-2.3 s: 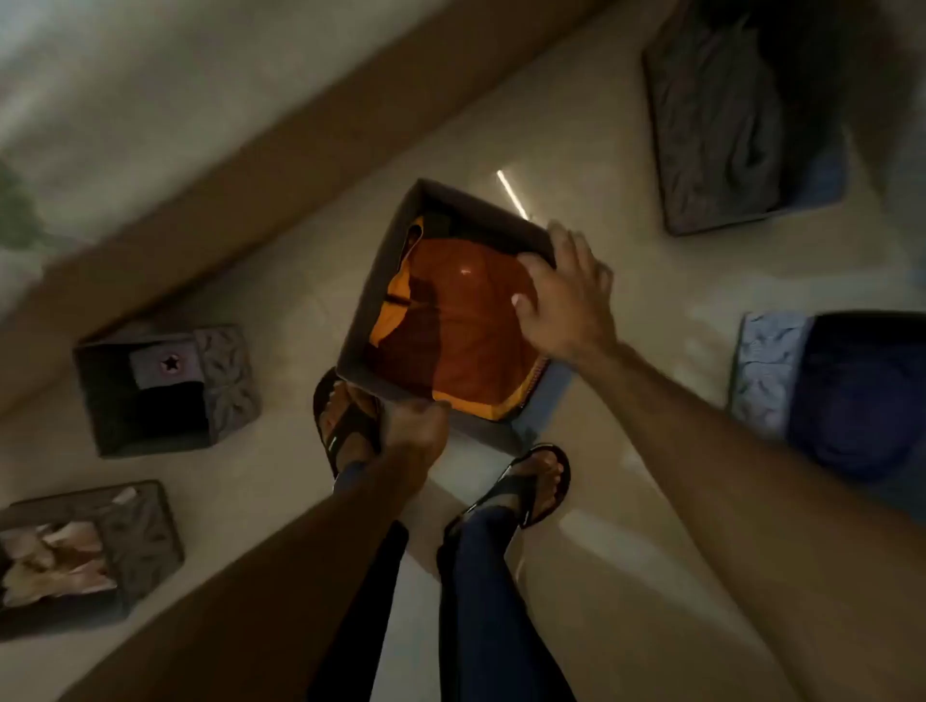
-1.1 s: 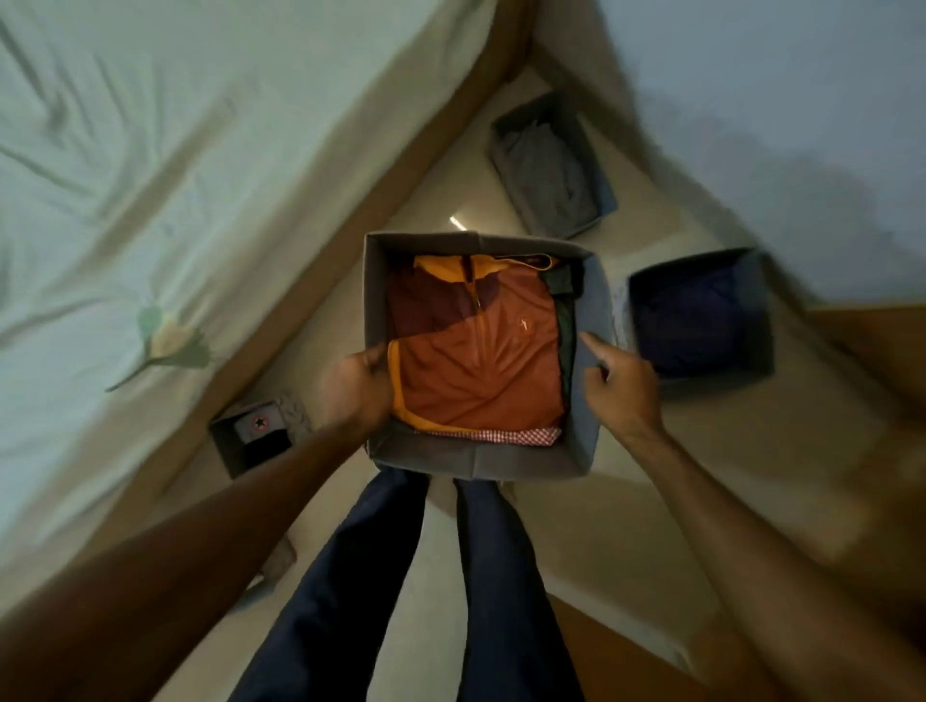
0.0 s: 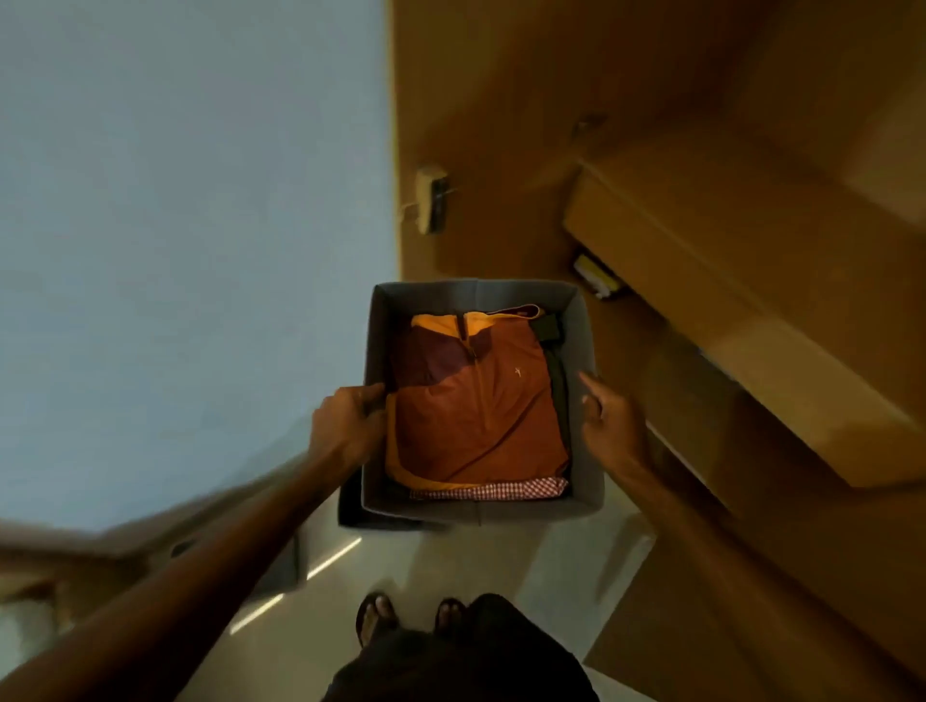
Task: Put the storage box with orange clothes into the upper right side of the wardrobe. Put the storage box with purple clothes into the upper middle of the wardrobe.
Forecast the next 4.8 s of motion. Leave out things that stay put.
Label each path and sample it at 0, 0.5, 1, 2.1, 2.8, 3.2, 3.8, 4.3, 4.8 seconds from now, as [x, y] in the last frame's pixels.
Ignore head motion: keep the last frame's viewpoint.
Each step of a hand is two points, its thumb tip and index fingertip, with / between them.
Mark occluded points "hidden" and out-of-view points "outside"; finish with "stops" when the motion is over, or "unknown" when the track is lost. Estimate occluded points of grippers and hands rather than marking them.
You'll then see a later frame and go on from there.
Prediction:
storage box with orange clothes: [482, 400] [694, 291] [835, 291] outside outside outside stops
left hand: [388, 402]/[390, 390] [643, 257]/[635, 240] [805, 210]/[812, 211] [892, 257]/outside [901, 294]/outside [916, 293]/outside [828, 261]/[828, 242] [610, 312]/[602, 299] [427, 430]/[420, 419]
right hand: [588, 397]/[582, 370] [828, 309]/[804, 289] outside outside outside outside [878, 285]/[897, 274] [674, 299]/[663, 287] [497, 377]/[483, 362]

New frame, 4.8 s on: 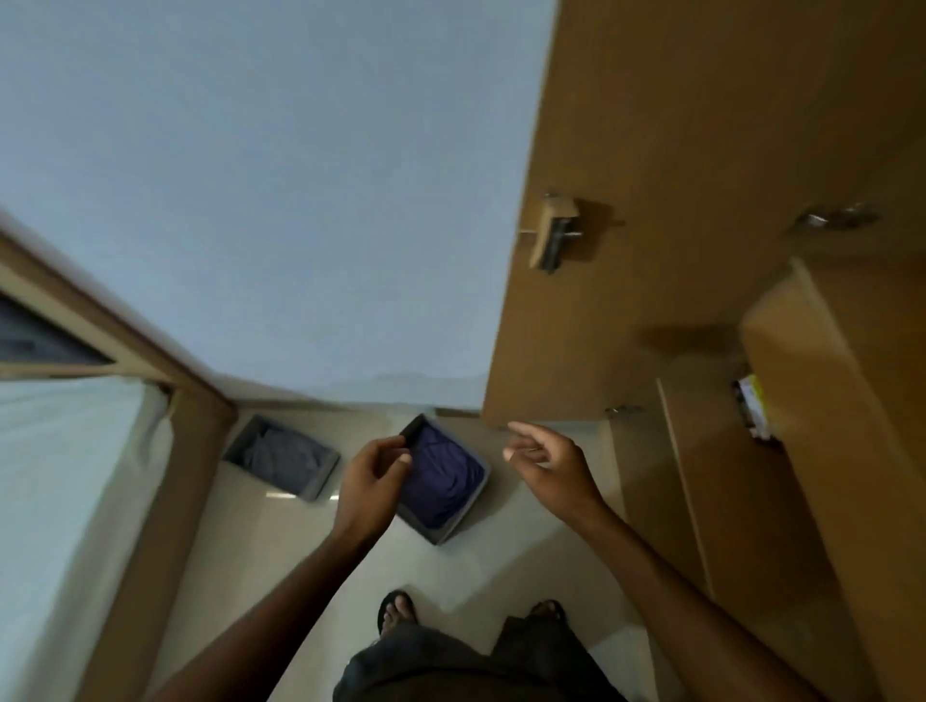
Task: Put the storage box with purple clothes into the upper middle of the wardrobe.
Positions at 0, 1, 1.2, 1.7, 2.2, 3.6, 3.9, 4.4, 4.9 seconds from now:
storage box with purple clothes: [438, 478] [422, 471] [425, 474] [422, 481] [448, 480] outside outside outside outside
left hand: [405, 458]/[406, 444] [412, 504]/[401, 504] [413, 514]/[404, 513] [386, 528]/[374, 512] [367, 531]/[365, 483] outside outside outside outside
right hand: [506, 452]/[507, 427] [455, 461]/[450, 448] [464, 457]/[464, 457] [476, 464]/[474, 470] [547, 486]/[535, 478] outside outside outside outside

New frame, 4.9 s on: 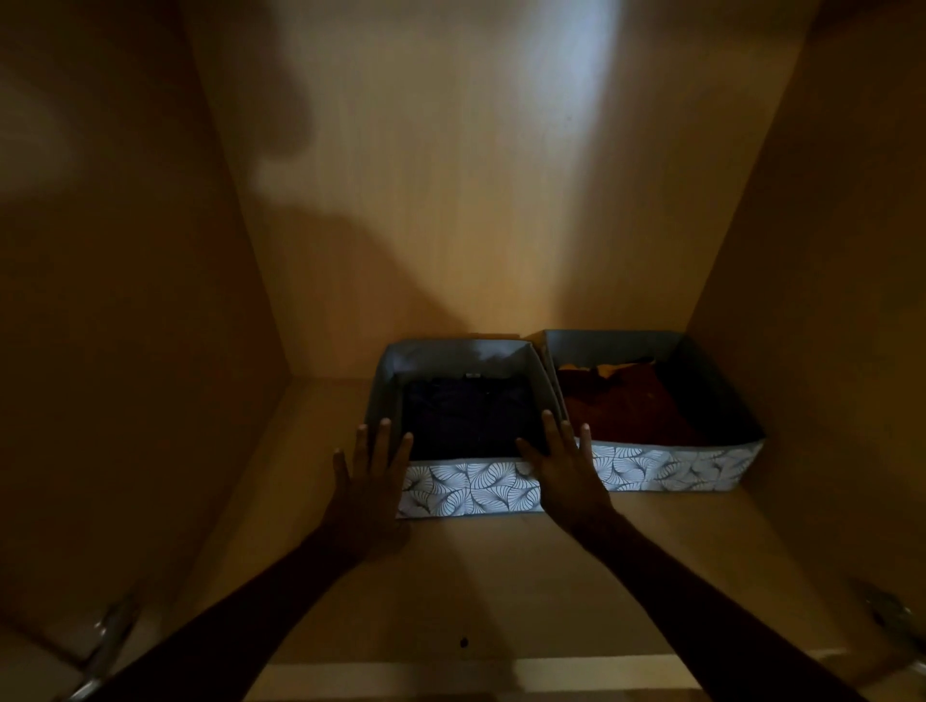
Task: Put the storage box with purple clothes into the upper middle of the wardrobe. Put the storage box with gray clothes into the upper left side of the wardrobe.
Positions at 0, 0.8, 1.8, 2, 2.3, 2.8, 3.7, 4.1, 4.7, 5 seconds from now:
left hand: [421, 522]/[404, 430] [419, 502]/[404, 411] outside outside unknown
right hand: [569, 521]/[533, 463] [545, 473]/[515, 426] outside outside unknown

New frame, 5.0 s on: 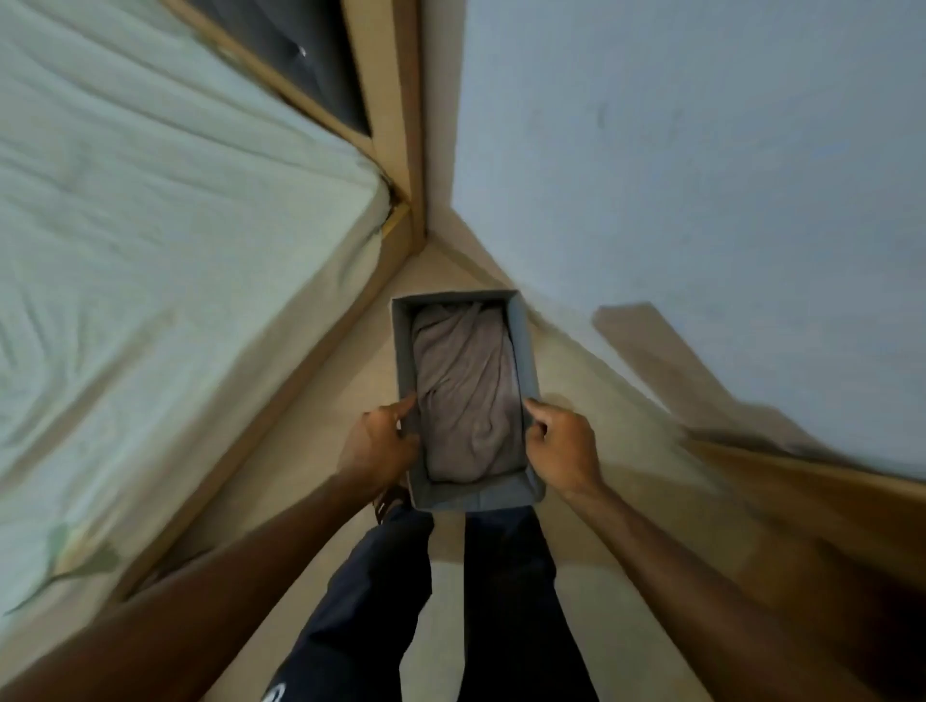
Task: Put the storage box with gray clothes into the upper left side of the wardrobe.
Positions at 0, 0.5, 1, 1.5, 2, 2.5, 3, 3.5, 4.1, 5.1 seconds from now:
storage box with gray clothes: [466, 398] [673, 692] outside hidden hidden hidden hidden hidden hidden hidden
left hand: [412, 433]/[416, 393] [557, 680]/[596, 600] outside unknown
right hand: [537, 425]/[527, 395] outside outside unknown

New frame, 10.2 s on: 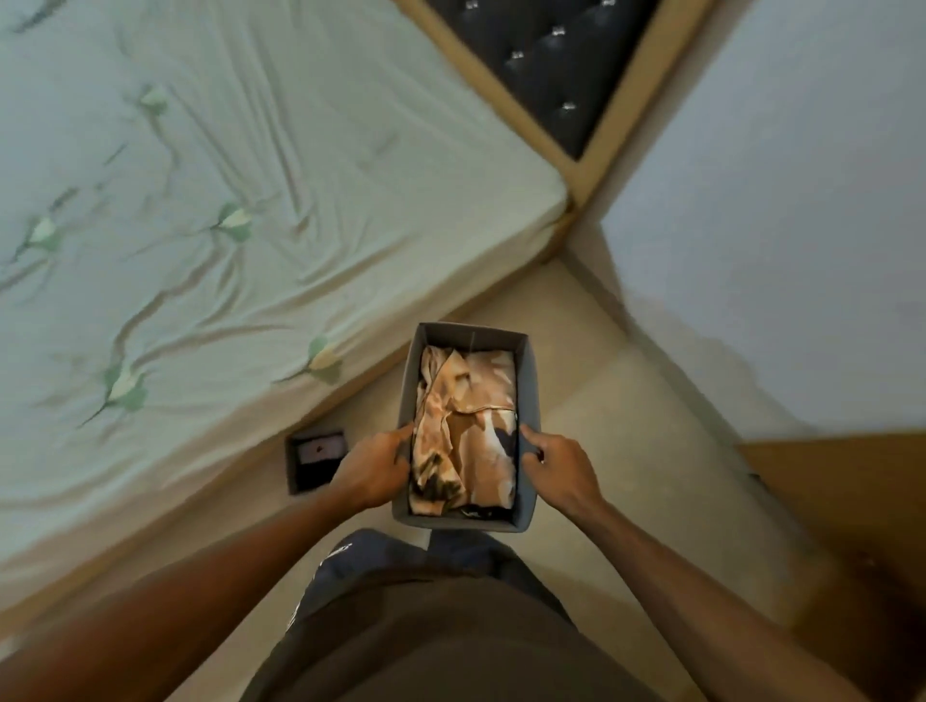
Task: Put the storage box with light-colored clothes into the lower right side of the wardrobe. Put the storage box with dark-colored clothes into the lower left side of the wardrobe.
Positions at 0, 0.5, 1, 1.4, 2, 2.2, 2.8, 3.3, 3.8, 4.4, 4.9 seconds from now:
storage box with light camouflage clothes: [466, 427] [754, 398] outside outside outside outside outside outside outside outside outside
left hand: [409, 450]/[422, 419] [714, 376]/[720, 376] outside outside outside outside outside outside outside outside outside
right hand: [530, 451]/[523, 423] [774, 472]/[774, 451] outside outside outside outside outside outside outside outside outside

